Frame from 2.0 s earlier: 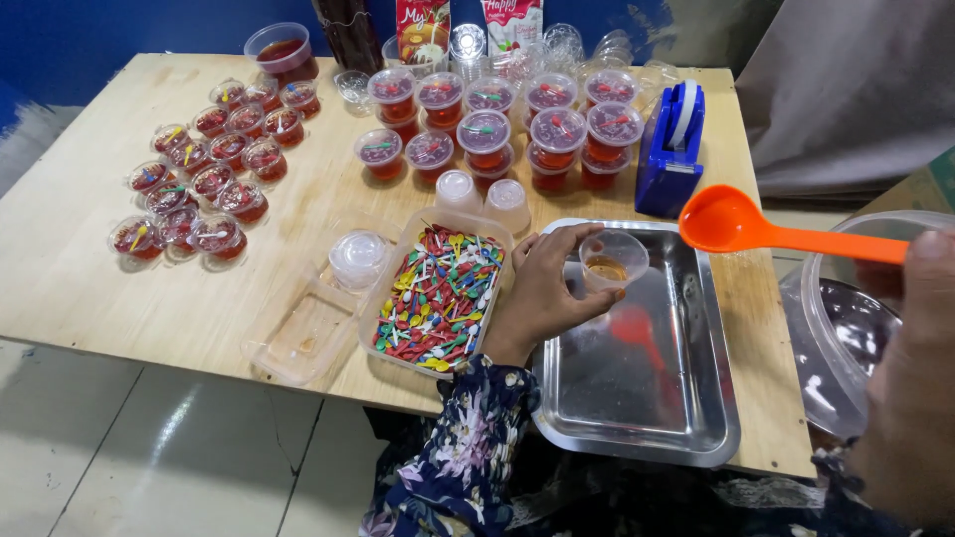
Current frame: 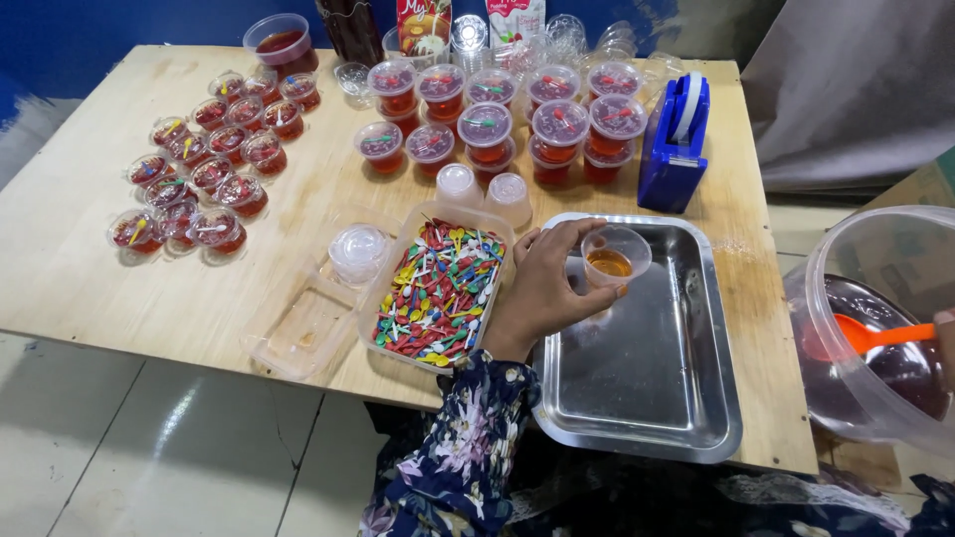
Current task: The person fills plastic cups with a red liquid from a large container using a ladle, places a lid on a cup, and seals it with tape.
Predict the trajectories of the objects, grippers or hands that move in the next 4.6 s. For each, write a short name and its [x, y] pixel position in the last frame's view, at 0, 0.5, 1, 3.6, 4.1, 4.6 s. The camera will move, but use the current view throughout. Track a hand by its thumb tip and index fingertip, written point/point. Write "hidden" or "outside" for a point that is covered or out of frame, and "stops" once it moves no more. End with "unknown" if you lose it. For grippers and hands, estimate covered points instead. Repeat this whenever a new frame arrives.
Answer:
orange plastic ladle: hidden hidden [791, 225] hidden [789, 231] [713, 241]

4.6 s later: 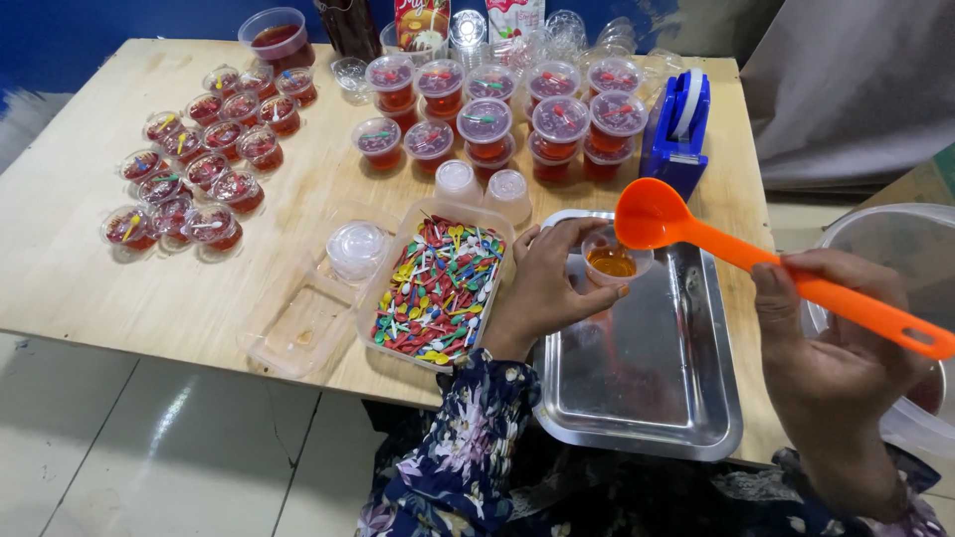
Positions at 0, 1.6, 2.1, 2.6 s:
orange plastic ladle: [709, 239] [863, 329] [842, 299] [803, 243]
right hand: [763, 267]/[795, 263] [914, 306]/[933, 306] unknown

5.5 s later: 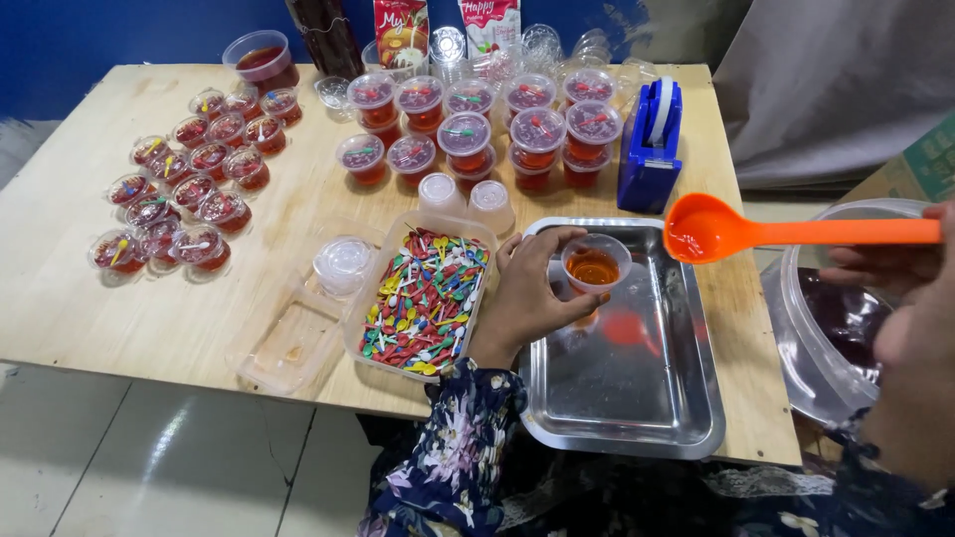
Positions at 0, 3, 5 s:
orange plastic ladle: [764, 233] [835, 227] [838, 333]
right hand: outside/[915, 212] outside/[943, 255] [897, 296]/[897, 303]

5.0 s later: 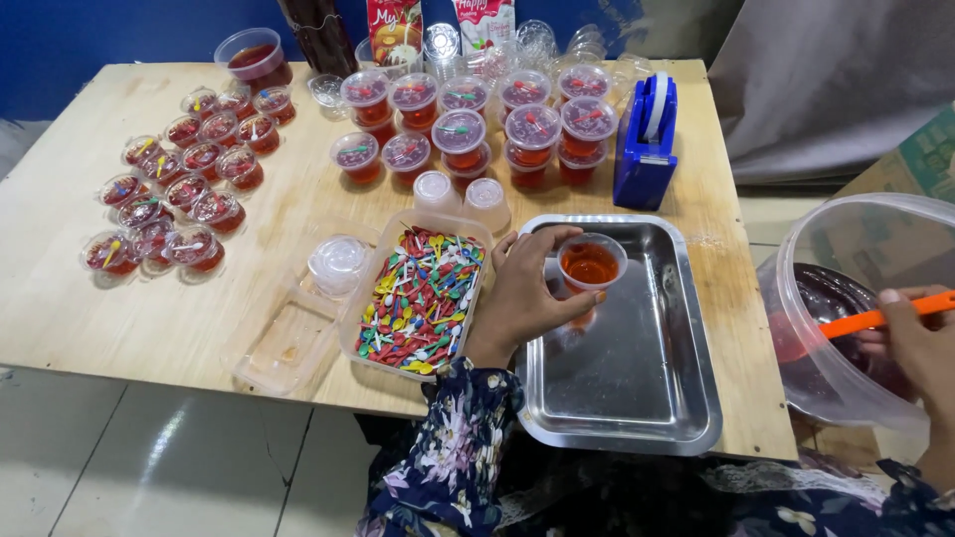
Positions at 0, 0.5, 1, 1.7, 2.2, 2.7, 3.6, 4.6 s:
orange plastic ladle: [833, 328] [824, 289] [811, 231] [672, 249] [682, 251] [672, 263] [660, 263] [626, 313]
small clear plastic cup: [591, 264] [590, 265] [593, 264] [594, 265] [592, 273] [591, 281] [590, 290] [596, 295]
left hand: [601, 299]/[582, 232] [600, 301]/[580, 233] [605, 297]/[583, 236] [604, 295]/[585, 235] [600, 299]/[584, 244] [602, 310]/[584, 256] [600, 320]/[586, 258] [383, 348]/[376, 306]

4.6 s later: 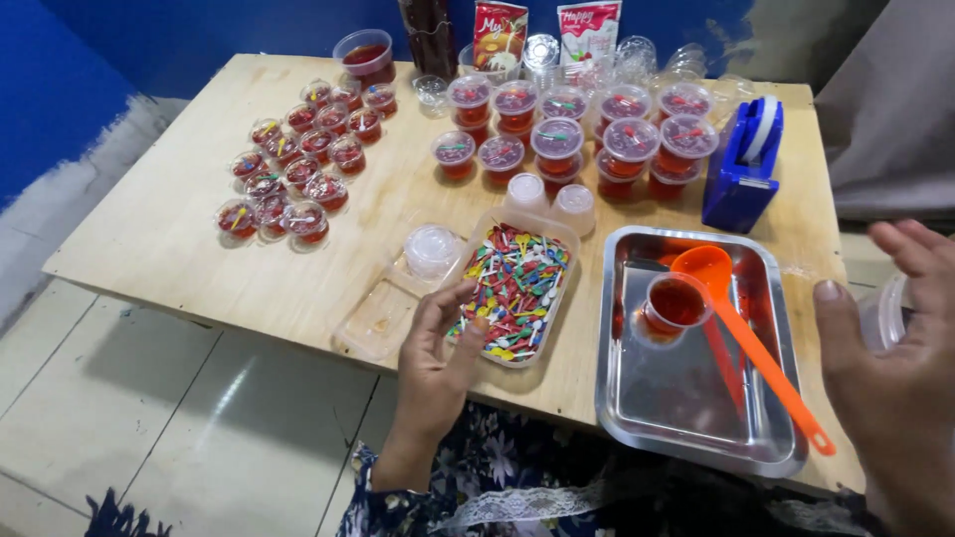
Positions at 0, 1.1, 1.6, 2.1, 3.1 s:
clear round cup lid: [431, 246] [431, 246] [425, 232] [611, 243] [668, 289]
left hand: [481, 321]/[476, 284] [361, 221]/[375, 227] [350, 218]/[367, 220] [539, 233]/[554, 207] [657, 283]/[647, 256]
right hand: [830, 284]/[873, 232] [433, 246]/[442, 231] [432, 224]/[436, 205] [621, 235]/[619, 211] [698, 291]/[706, 271]

